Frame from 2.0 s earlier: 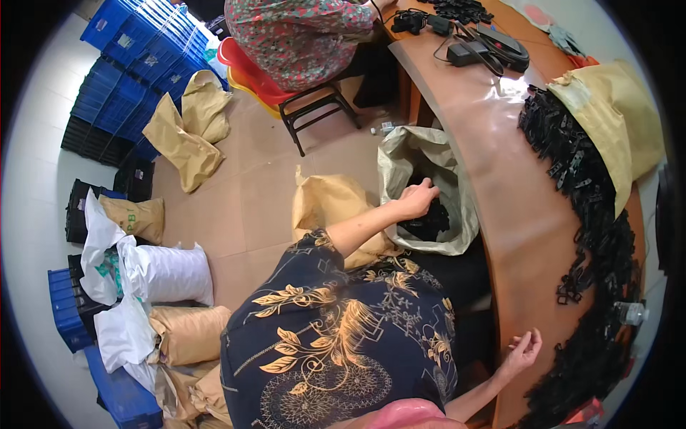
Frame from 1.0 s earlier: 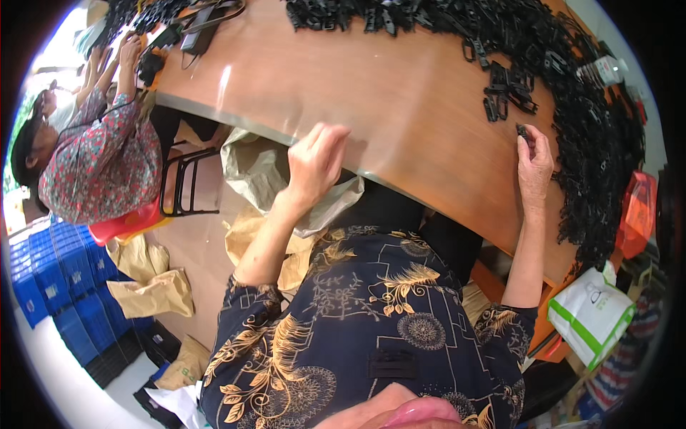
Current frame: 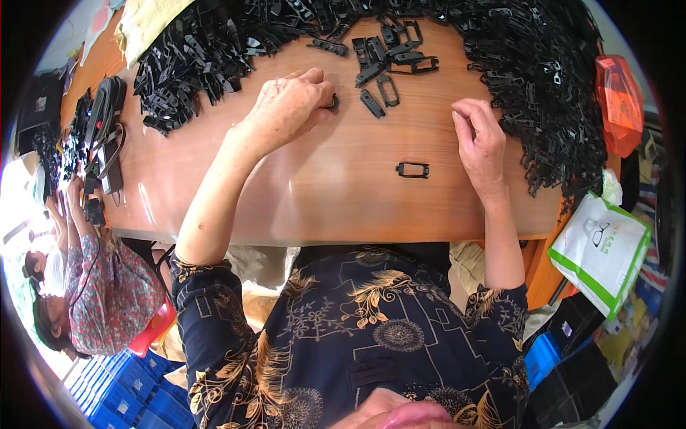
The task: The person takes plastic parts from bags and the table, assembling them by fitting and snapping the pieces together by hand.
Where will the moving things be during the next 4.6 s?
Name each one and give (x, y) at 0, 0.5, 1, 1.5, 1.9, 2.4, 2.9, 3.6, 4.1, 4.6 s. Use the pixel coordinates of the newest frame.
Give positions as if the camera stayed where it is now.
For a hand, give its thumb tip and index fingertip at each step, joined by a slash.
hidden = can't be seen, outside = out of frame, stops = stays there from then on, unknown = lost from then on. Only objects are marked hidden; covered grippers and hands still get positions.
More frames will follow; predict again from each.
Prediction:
black plastic rectangular frame: (413, 169) (413, 169) (413, 169) (413, 169) (413, 169) (414, 163) (408, 164) (381, 200) (371, 208) (368, 210)
black plastic rectangular frame: (423, 64) (409, 91) (422, 121) stops
long black plastic lever: (328, 46) (328, 62) (329, 142) (395, 194) (394, 199) (351, 202) (349, 199) (352, 208) (361, 225) (362, 223)
small black plastic insert: hidden hidden (494, 129) (442, 172) (415, 191) (429, 170) (407, 166) (380, 205) (371, 213) (372, 214)
left hand: (318, 104)/(321, 94) (316, 65)/(321, 51) (324, 129)/(319, 118) (394, 189)/(398, 164) (395, 201)/(388, 181) (354, 189)/(344, 159) (340, 204)/(336, 174) (334, 191)/(353, 188) (354, 204)/(366, 198) (379, 219)/(374, 206)
right hand: (455, 115)/(457, 108) (427, 100)/(419, 81) (499, 134)/(496, 122) (432, 186)/(438, 179) (423, 200)/(423, 196) (439, 179)/(440, 174) (420, 172)/(418, 167) (394, 208)/(382, 195) (381, 219)/(374, 209) (387, 217)/(381, 206)

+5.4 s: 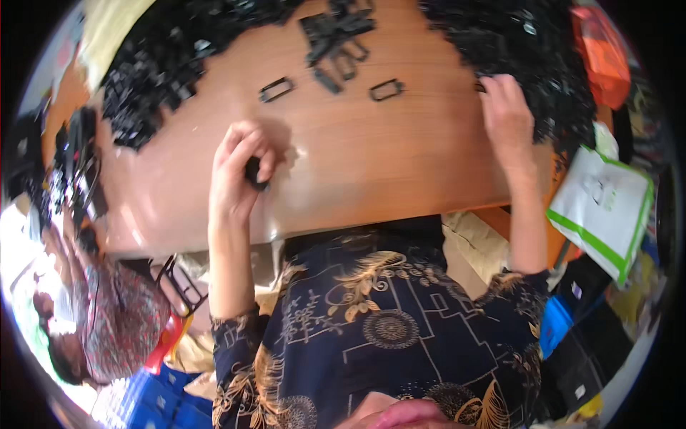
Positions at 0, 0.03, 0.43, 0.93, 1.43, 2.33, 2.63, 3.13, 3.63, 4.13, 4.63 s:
black plastic rectangular frame: (277, 89) (277, 89) (278, 100) (333, 175) (334, 170) (327, 177) (329, 172) (322, 176) (321, 166) (339, 197) (322, 204)
small black plastic insert: (481, 86) (484, 86) (452, 106) (398, 155) (376, 157) (338, 170) (336, 167) (328, 173) (326, 160) (342, 187) (327, 194)
long black plastic lever: hidden hidden hidden hidden hidden hidden hidden (188, 92) (270, 131) (320, 192) (321, 198)
left hand: (255, 136)/(255, 140) (254, 130)/(253, 133) (278, 112)/(272, 96) (327, 181)/(324, 160) (323, 177)/(320, 157) unknown
right hand: (483, 92)/(482, 84) (491, 91)/(489, 84) (456, 98)/(448, 87) (425, 134)/(415, 130) (394, 157)/(389, 156) (353, 175)/(347, 172) (358, 177)/(348, 170) (349, 177)/(329, 166) (333, 164)/(329, 155) (349, 193)/(347, 186) (339, 195)/(339, 190)

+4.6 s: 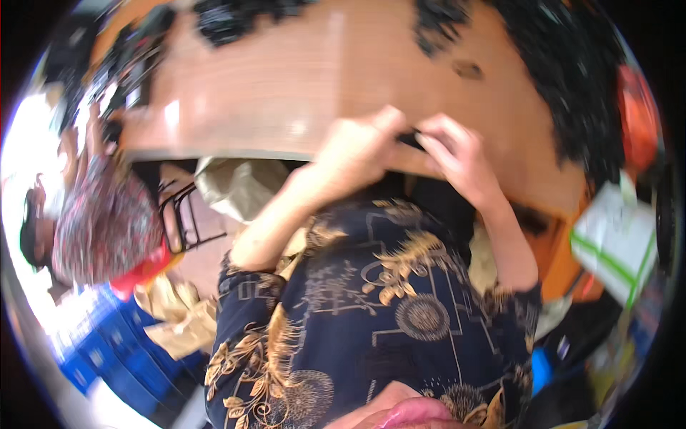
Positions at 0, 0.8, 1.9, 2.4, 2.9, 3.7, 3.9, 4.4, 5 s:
black plastic rectangular frame: (409, 137) (345, 153) hidden hidden hidden hidden hidden hidden hidden
black plastic rectangular frame: hidden hidden hidden (425, 59) (387, 88) (407, 107) (413, 115) (433, 123) (428, 123)
small black plastic insert: (409, 137) (348, 150) hidden hidden hidden hidden hidden hidden hidden
long black plastic lever: (406, 136) (342, 155) hidden hidden hidden hidden hidden hidden hidden
small black plastic insert: hidden hidden hidden (565, 162) (530, 132) (520, 134) (520, 134) (502, 132) (436, 124)
left hand: (396, 144)/(400, 130) (361, 165)/(358, 153) (305, 130)/(305, 118) (418, 54)/(425, 51) (380, 96)/(381, 68) (393, 115)/(395, 98) (400, 124)/(404, 107) (417, 133)/(425, 109) (419, 129)/(426, 109)
right hand: (424, 138)/(424, 136) (361, 151)/(355, 141) (506, 151)/(506, 146) (561, 167)/(572, 160) (523, 139)/(530, 120) (541, 146)/(543, 136) (532, 146)/(533, 143) (496, 141)/(506, 134) (451, 137)/(447, 128)

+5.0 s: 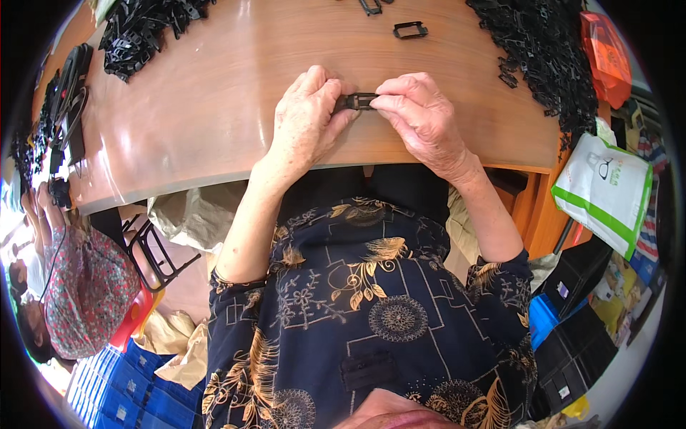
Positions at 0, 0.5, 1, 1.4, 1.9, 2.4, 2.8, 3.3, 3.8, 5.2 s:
black plastic rectangular frame: (357, 102) (358, 103) (353, 104) (353, 98) (352, 98) (356, 87) (366, 83) (402, 89) (373, 60) (367, 64)
small black plastic insert: (366, 102) (363, 103) (353, 105) (353, 100) (352, 99) (357, 88) (367, 83) (403, 88) (375, 60) (370, 64)
long black plastic lever: hidden hidden hidden hidden hidden (270, 39) (241, 73) (227, 104) stops
long black plastic lever: hidden hidden hidden hidden hidden hidden (282, 66) (313, 57) (346, 50) hidden
left hand: (348, 112)/(350, 88) (351, 117)/(349, 98) (349, 117)/(351, 93) (323, 67)/(325, 48) outside (254, 58)/(281, 19) (229, 83)/(226, 68) (313, 88)/(309, 77) (341, 60)/(335, 44) (346, 70)/(338, 62)
right hand: (387, 112)/(379, 104) (386, 109)/(379, 101) (383, 119)/(370, 103) (378, 109)/(366, 93) (379, 109)/(365, 90) (378, 93)/(368, 83) (385, 89)/(374, 80) (408, 86)/(398, 75) (379, 53)/(362, 40) (375, 54)/(350, 57)

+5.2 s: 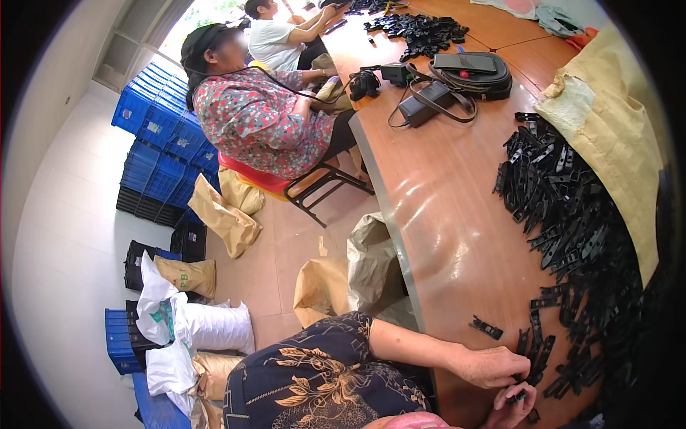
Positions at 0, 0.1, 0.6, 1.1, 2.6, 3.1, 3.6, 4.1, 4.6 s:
black plastic rectangular frame: (533, 416) (533, 416) (533, 416) (533, 416) (533, 416) (533, 416) (533, 416) (543, 413) outside
black plastic rectangular frame: (517, 397) (517, 395) (521, 387) (505, 391) (457, 408) (471, 395) hidden hidden hidden
small black plastic insert: (517, 397) (517, 395) (521, 387) (505, 391) (457, 410) hidden hidden hidden hidden
long black plastic lever: hidden hidden hidden (515, 364) (456, 400) (469, 389) hidden hidden hidden
long black plastic lever: hidden hidden hidden hidden (538, 373) (538, 373) (532, 368) (499, 392) hidden
left hand: (513, 383)/(518, 376) (513, 382)/(518, 375) (519, 378)/(524, 375) (513, 354)/(522, 355) (456, 417)/(485, 394) (505, 385)/(498, 385) (532, 352)/(539, 356) (541, 396)/(553, 388) (516, 427)/(527, 418)
right hand: (523, 400)/(521, 384) (523, 399)/(522, 384) (525, 390)/(531, 375) (509, 396)/(514, 387) (459, 419)/(463, 415) outside outside outside outside

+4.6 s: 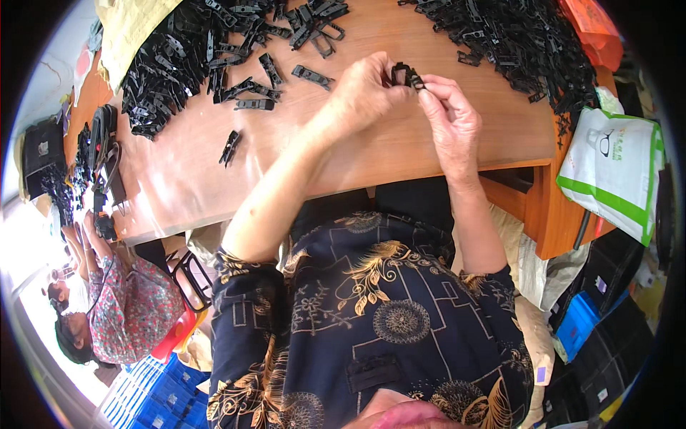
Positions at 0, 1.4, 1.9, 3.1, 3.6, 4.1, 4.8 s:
black plastic rectangular frame: (401, 74) (401, 123) (356, 142) (261, 239) hidden hidden hidden
long black plastic lever: hidden (361, 122) (346, 126) (273, 219) hidden hidden hidden
small black plastic insert: (417, 83) (406, 122) (364, 138) (273, 219) hidden hidden hidden
left hand: (405, 93)/(394, 79) (349, 133)/(348, 111) (345, 147)/(340, 106) (279, 223)/(262, 205) (224, 228)/(219, 231) (238, 148)/(232, 138) (306, 85)/(305, 67)
right hand: (421, 95)/(420, 91) (412, 129)/(409, 113) (380, 135)/(369, 129) (277, 212)/(275, 207) (324, 177)/(316, 167) (492, 127)/(494, 119) (452, 68)/(450, 61)

